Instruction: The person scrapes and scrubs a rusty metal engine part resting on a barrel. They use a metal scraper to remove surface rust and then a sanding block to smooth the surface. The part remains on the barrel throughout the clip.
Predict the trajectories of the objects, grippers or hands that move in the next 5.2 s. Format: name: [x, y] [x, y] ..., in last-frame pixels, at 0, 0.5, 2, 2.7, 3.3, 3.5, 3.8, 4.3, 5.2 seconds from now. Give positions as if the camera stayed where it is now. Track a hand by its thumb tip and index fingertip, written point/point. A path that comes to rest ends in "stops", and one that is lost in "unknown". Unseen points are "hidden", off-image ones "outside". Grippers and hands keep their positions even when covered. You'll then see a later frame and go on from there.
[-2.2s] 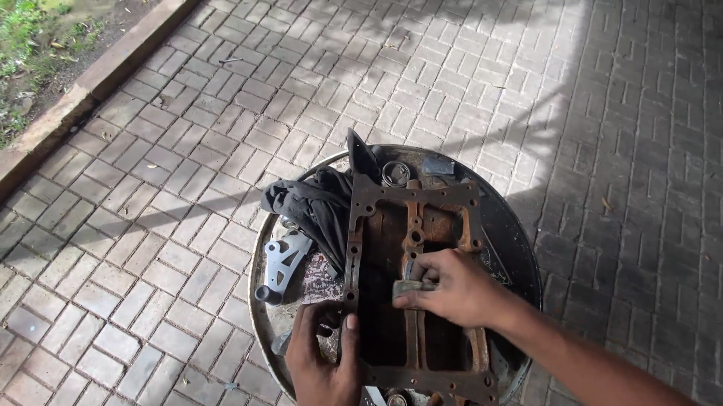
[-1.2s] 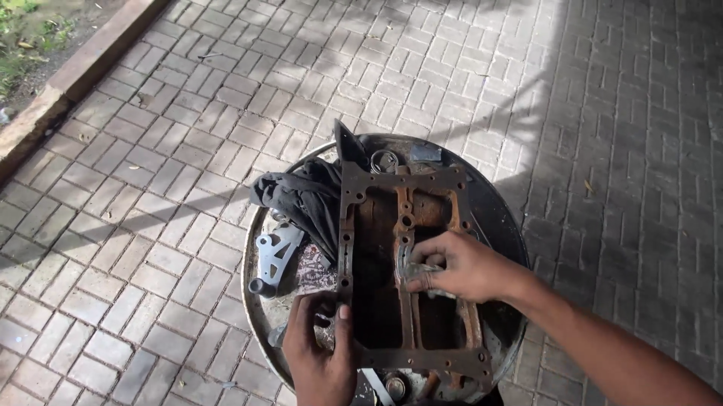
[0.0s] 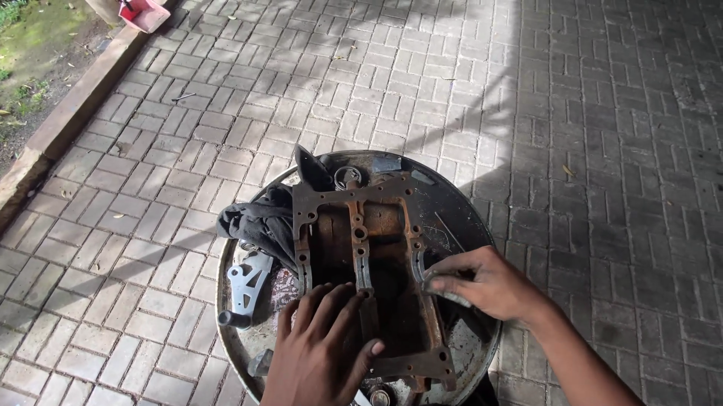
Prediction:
small grey-green sanding block: [445, 289] [417, 289] [441, 276] [430, 278] [439, 282] [430, 280] [435, 279] [435, 281] [428, 254]
left hand: [380, 343]/[362, 294] [336, 338]/[305, 292] [321, 325]/[298, 289] [323, 336]/[304, 290] [326, 338]/[305, 291] [321, 338]/[304, 291] [320, 337]/[299, 291] [320, 338]/[295, 290] [308, 334]/[289, 298]
right hand: [435, 286]/[426, 279] [416, 297]/[418, 291] [424, 292]/[456, 293] [416, 294]/[450, 297] [425, 296]/[435, 273] [421, 293]/[428, 276] [420, 295]/[439, 286] [422, 293]/[426, 278] [413, 261]/[421, 249]

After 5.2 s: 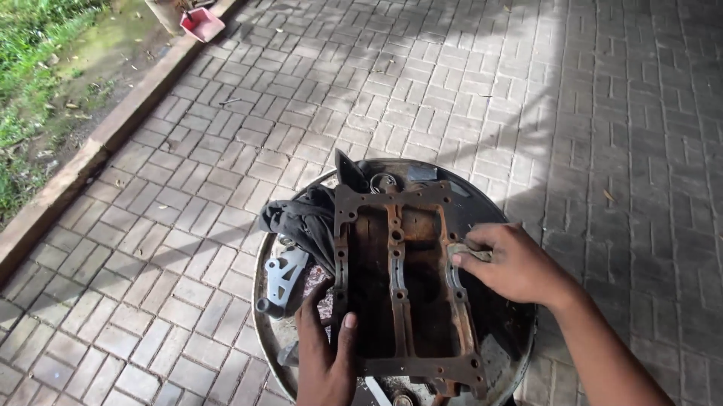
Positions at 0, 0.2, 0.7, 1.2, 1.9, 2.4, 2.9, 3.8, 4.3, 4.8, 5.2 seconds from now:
small grey-green sanding block: [467, 253] [466, 258] [511, 275] [371, 282] [333, 291] [334, 292] [328, 292] [345, 264] [350, 291] [336, 291] [339, 286]
left hand: [350, 313]/[331, 280] [367, 322]/[354, 288] [475, 322]/[458, 282] [469, 352]/[453, 318] [318, 329]/[314, 311] [306, 331]/[303, 307] [309, 330]/[305, 310] [317, 322]/[319, 304] [311, 324]/[316, 307] stops
right hand: [452, 257]/[460, 248] [455, 264]/[459, 256] [496, 277]/[493, 262] [361, 284]/[361, 278] [324, 299]/[327, 296] [330, 299]/[326, 292] [322, 297]/[337, 291] [334, 263]/[353, 270] [337, 291]/[362, 284] [329, 289]/[348, 288] [327, 286]/[350, 282]

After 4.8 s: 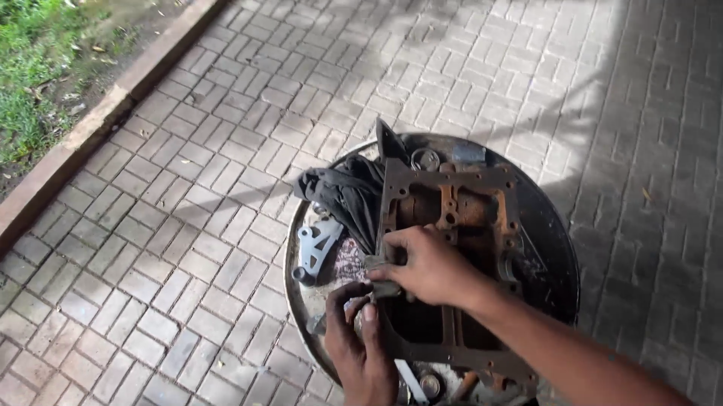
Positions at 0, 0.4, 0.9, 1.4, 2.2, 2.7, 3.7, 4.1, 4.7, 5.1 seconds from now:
small grey-green sanding block: [382, 276] [385, 271] [406, 267] [458, 265] [450, 301] [452, 296] [453, 296] [453, 327] [454, 296] [454, 319]
left hand: [365, 309]/[364, 288] [363, 311]/[361, 292] [362, 314]/[361, 293] [388, 306]/[369, 262] [381, 306]/[364, 269] [382, 305]/[363, 268] [381, 306]/[361, 272] [384, 307]/[365, 275] stops
right hand: [374, 274]/[396, 275] [371, 270]/[397, 268] [401, 281]/[405, 257] [449, 275]/[440, 266] [443, 324]/[429, 318] [443, 313]/[440, 318] [444, 314]/[441, 312] [443, 335]/[440, 334] [451, 311]/[443, 304] [449, 322]/[455, 334]

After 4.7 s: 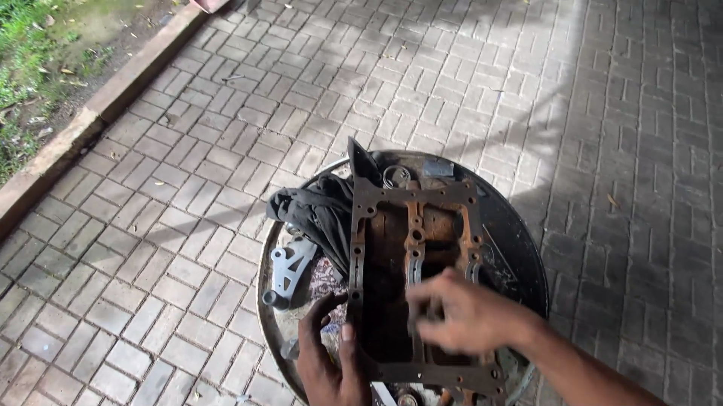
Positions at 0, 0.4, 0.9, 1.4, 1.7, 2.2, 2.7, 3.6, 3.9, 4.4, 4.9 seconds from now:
small grey-green sanding block: [423, 311] [421, 335] [421, 340] [426, 342] [451, 309] [443, 340] [466, 338] [446, 327] [451, 332] [445, 318] [446, 345]
right hand: [419, 327]/[412, 320] [416, 338]/[422, 350] [420, 338]/[410, 355] [425, 324]/[408, 341] [435, 302]/[422, 296] [425, 330]/[434, 335] [451, 338]/[438, 339] [428, 324]/[421, 317] [430, 341]/[426, 341] [428, 320]/[422, 319] [431, 337]/[434, 342]

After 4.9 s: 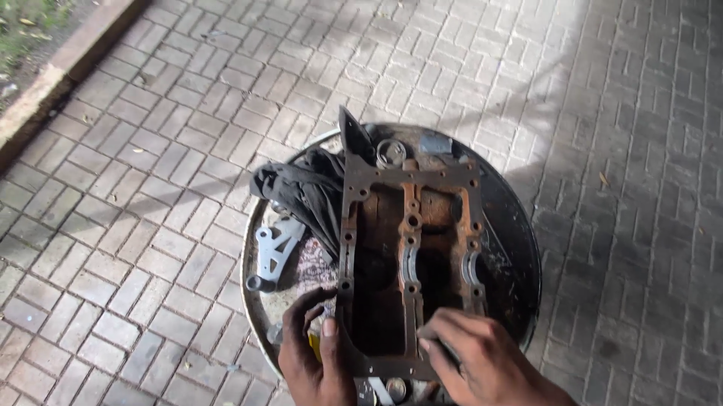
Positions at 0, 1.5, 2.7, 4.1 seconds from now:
small grey-green sanding block: [436, 347] [429, 334] [423, 309] [435, 352]
right hand: [420, 339]/[423, 344] [421, 334]/[430, 341] [430, 310]/[411, 299] [429, 351]/[416, 338]

